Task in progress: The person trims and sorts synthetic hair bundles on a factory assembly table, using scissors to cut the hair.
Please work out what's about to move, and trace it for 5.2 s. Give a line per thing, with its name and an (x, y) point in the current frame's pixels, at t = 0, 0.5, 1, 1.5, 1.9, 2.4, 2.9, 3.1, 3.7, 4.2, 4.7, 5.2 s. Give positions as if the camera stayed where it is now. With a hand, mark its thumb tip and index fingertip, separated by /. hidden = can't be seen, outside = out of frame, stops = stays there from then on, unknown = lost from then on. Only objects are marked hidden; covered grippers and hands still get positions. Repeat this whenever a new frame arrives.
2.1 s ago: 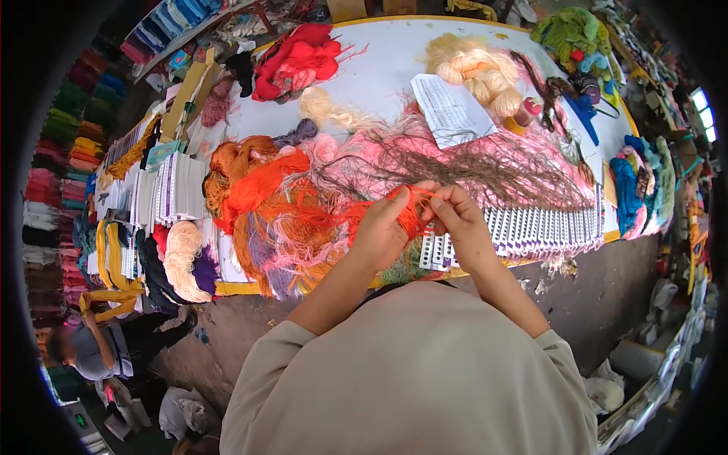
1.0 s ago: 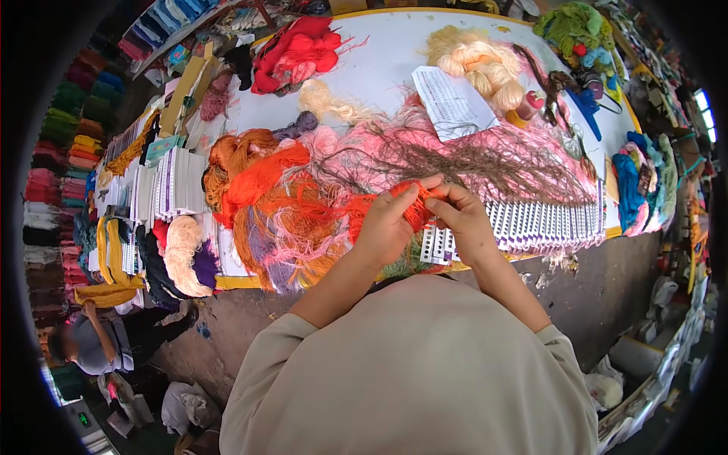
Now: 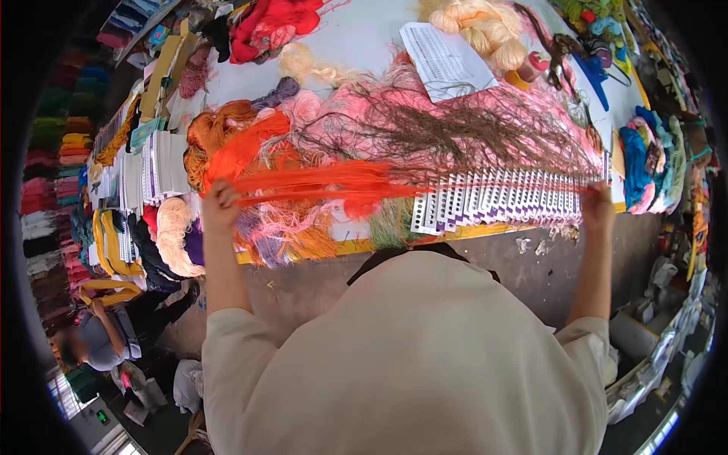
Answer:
bright orange thread bundle: (324, 182) (352, 182) (371, 178) (377, 173) (375, 178) (355, 172) (379, 173) (383, 178) (362, 195) (349, 216) (340, 218) (338, 205)
left hand: (220, 181)/(218, 177) (405, 180)/(410, 184) (445, 183)/(443, 187) (428, 172)/(433, 176) (454, 190)/(457, 191) (297, 151)/(304, 153) (353, 145)/(387, 134) (373, 157)/(402, 143) (367, 182)/(385, 179) (329, 190)/(367, 181) (324, 199)/(356, 186) (344, 195)/(359, 184)
right hand: (604, 183)/(602, 186) (499, 173)/(498, 170) (453, 178)/(454, 177) (455, 183)/(455, 179) (451, 184)/(452, 185) (452, 190)/(453, 179) (417, 165)/(416, 163) (397, 175)/(393, 170) (390, 190)/(388, 189) (392, 190)/(388, 196) (359, 208)/(357, 203) (366, 202)/(363, 200)

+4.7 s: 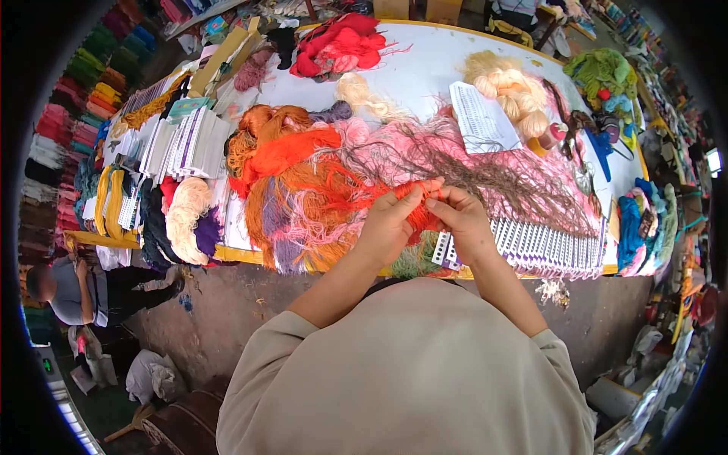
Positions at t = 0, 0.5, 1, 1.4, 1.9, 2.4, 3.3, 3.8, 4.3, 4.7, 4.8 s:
bright orange thread bundle: (414, 207) (413, 198) (406, 197) (384, 203) (413, 207) (421, 205) (415, 205) (419, 194) (426, 189) (479, 181) (486, 180)
left hand: (412, 184)/(434, 184) (422, 188)/(433, 185) (348, 165)/(349, 169) (268, 171)/(273, 179) (475, 224)/(472, 229) (477, 222)/(477, 225) (481, 228)/(484, 230) (386, 169)/(392, 173) (422, 185)/(428, 193) (480, 163)/(491, 162) (489, 164)/(498, 162)
right hand: (431, 202)/(429, 199) (438, 199)/(434, 197) (561, 205)/(556, 206) (636, 251)/(635, 249) (486, 219)/(486, 219) (484, 220)/(484, 219) (480, 224)/(479, 222) (482, 227)/(483, 219) (490, 189)/(493, 178) (495, 178)/(492, 174) (495, 178)/(491, 175)

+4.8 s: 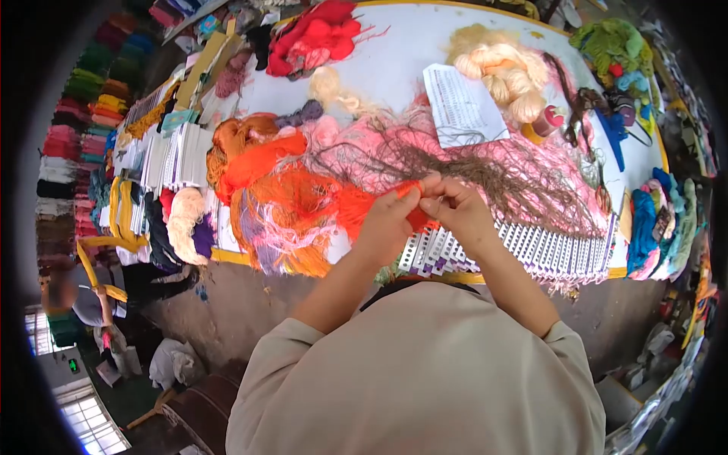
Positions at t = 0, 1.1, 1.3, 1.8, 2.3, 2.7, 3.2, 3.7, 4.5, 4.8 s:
bright orange thread bundle: (412, 205) (390, 219) (397, 214) (397, 209) (360, 215) (345, 215) (380, 213) (392, 212) (393, 208) (389, 212)
left hand: (412, 188)/(433, 180) (386, 191)/(415, 188) (381, 188)/(418, 186) (397, 194)/(423, 188) (296, 177)/(300, 179) (225, 192)/(231, 192) (452, 228)/(450, 232) (461, 225)/(462, 229) (461, 218)/(468, 218) (465, 235)/(465, 234)
right hand: (426, 202)/(423, 197) (426, 201)/(421, 199) (417, 207)/(414, 203) (419, 208)/(418, 205) (556, 203)/(549, 205) (647, 263)/(643, 263) (471, 221)/(471, 222) (467, 223)/(468, 223) (465, 227)/(464, 226) (464, 230)/(461, 223)

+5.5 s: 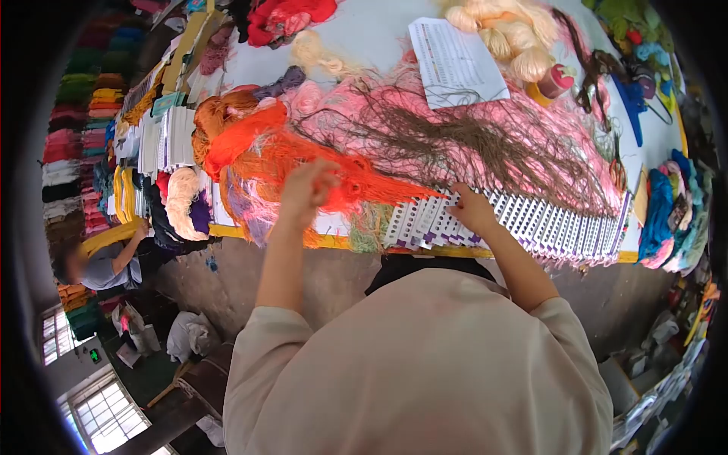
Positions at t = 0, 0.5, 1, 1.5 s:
bright orange thread bundle: (347, 182) (373, 193) (352, 204) (353, 205)
left hand: (317, 157)/(331, 166) (362, 172)/(402, 160) (340, 173)/(378, 165) (338, 169)/(382, 166)
right hand: (450, 207)/(454, 192) (391, 193)/(389, 183) (384, 189)/(381, 184) (373, 197)/(373, 194)

